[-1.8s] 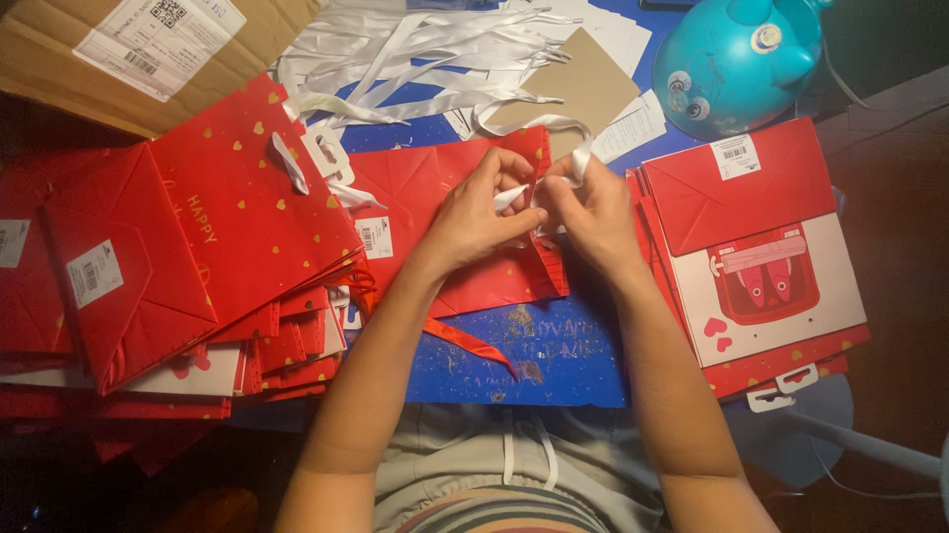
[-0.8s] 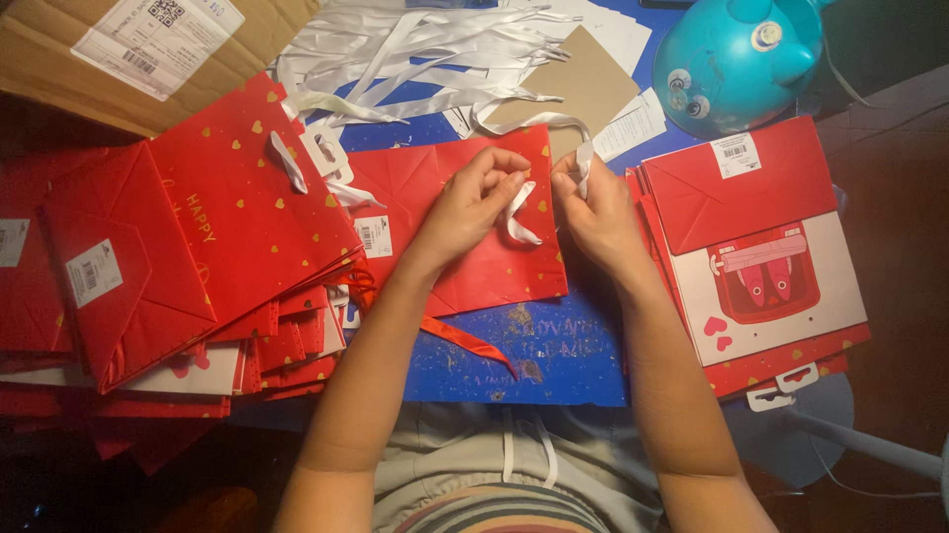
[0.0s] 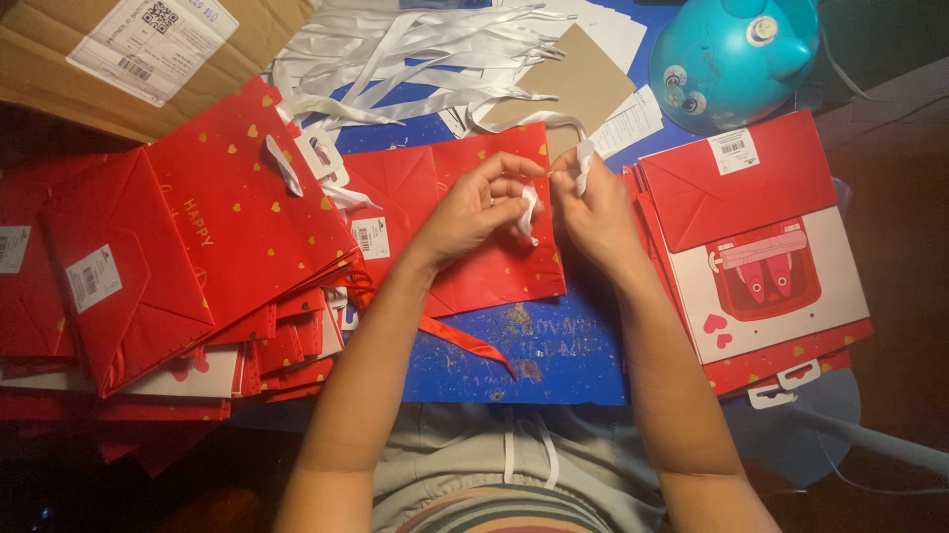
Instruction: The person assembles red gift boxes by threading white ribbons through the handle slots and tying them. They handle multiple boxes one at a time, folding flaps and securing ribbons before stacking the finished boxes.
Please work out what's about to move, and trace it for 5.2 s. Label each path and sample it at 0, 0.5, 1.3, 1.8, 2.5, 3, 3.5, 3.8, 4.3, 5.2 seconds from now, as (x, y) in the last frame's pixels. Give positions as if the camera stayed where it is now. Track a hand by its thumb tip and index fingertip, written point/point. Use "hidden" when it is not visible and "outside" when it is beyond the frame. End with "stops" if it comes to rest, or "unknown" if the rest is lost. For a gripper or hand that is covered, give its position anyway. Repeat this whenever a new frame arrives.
red gift bag with gold hearts: (452, 227) (451, 224) (462, 227) (469, 249) (270, 158) (202, 253) stops
white ribbon handle: (528, 213) (536, 207) (543, 229) (551, 252) (387, 212) (294, 189) stops
white satin ribbon: (531, 117) (531, 117) (531, 117) hidden hidden (537, 125) (512, 134) (701, 143) (779, 284) (607, 192)
gift bag with typewriter print: (753, 238) (753, 238) (753, 238) (753, 238) (753, 238) (753, 238) (753, 238) (753, 238) (743, 243) (516, 218)
stack of flat red gift bags: (744, 264) (744, 264) (744, 264) (744, 264) (744, 264) (744, 264) (744, 264) (744, 264) (711, 284) (529, 265)
left hand: (526, 203)/(540, 173) (549, 207)/(524, 169) (536, 210)/(536, 178) (557, 171)/(552, 140) (539, 130)/(543, 114) (516, 138)/(521, 132) (522, 190)/(524, 181) (538, 211)/(549, 200) (649, 207)/(627, 131) (504, 252)/(492, 184)
right hand: (559, 174)/(560, 173) (581, 154)/(578, 155) (547, 225)/(556, 217) (645, 244)/(657, 178) (534, 180)/(558, 99) (591, 119)/(588, 89) (535, 140)/(542, 134) (707, 208)/(703, 163) (735, 257)/(738, 268) (627, 123)/(621, 114)

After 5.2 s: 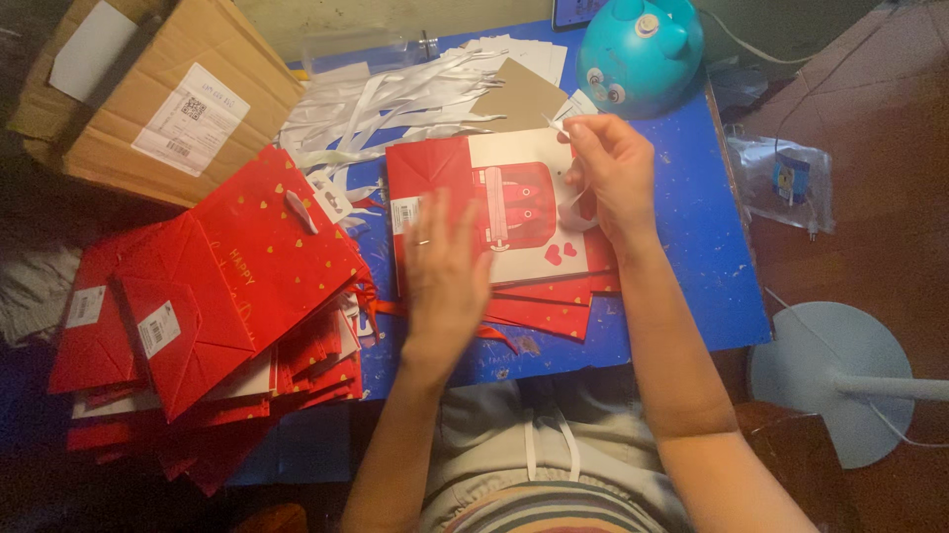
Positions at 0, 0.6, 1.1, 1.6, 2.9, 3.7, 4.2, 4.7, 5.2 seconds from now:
white satin ribbon: (572, 185) (580, 192) (578, 213) (574, 213) (563, 224) (553, 220) (513, 182) stops
gift bag with typewriter print: (486, 210) (446, 200) (433, 193) (421, 179) (442, 170) stops
left hand: (496, 258)/(473, 199) (549, 212)/(504, 181) (539, 218)/(508, 187) (482, 201)/(480, 197) (496, 184)/(502, 178) (513, 198)/(510, 196) (514, 196)/(512, 177) (498, 175)/(500, 191) (520, 195)/(517, 188)
right hand: (577, 126)/(572, 121) (553, 139)/(540, 123) (545, 153)/(548, 149) (548, 152)/(550, 152) (532, 194)/(537, 189) (531, 195)/(531, 188) (533, 196)/(530, 190) (536, 200)/(532, 188) (540, 199)/(536, 183)

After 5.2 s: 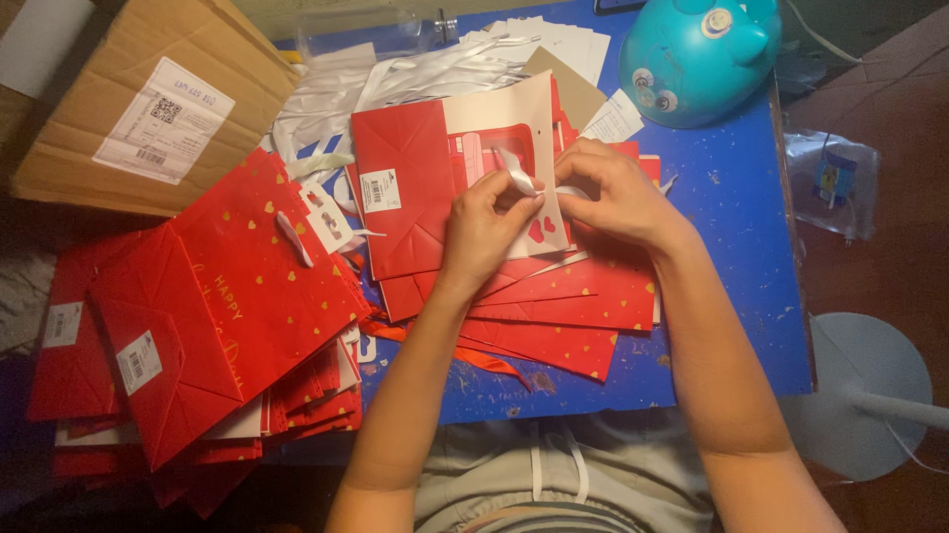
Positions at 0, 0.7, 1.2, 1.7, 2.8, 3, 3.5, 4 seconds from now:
white satin ribbon: (526, 181) (515, 179) (503, 169) (496, 178) (496, 167) (500, 165) (481, 200) (470, 209)
left hand: (540, 198)/(536, 190) (538, 195)/(534, 187) (529, 189)/(531, 166) (535, 184)/(534, 182) (508, 169)/(498, 144) (526, 178)/(520, 153) (423, 161)/(437, 127) (435, 148)/(406, 115)
right hand: (561, 202)/(558, 184) (561, 203)/(558, 181) (561, 204)/(557, 184) (569, 198)/(562, 187) (568, 178)/(560, 182) (558, 180)/(561, 181) (563, 175)/(571, 168) (571, 169)/(578, 162)

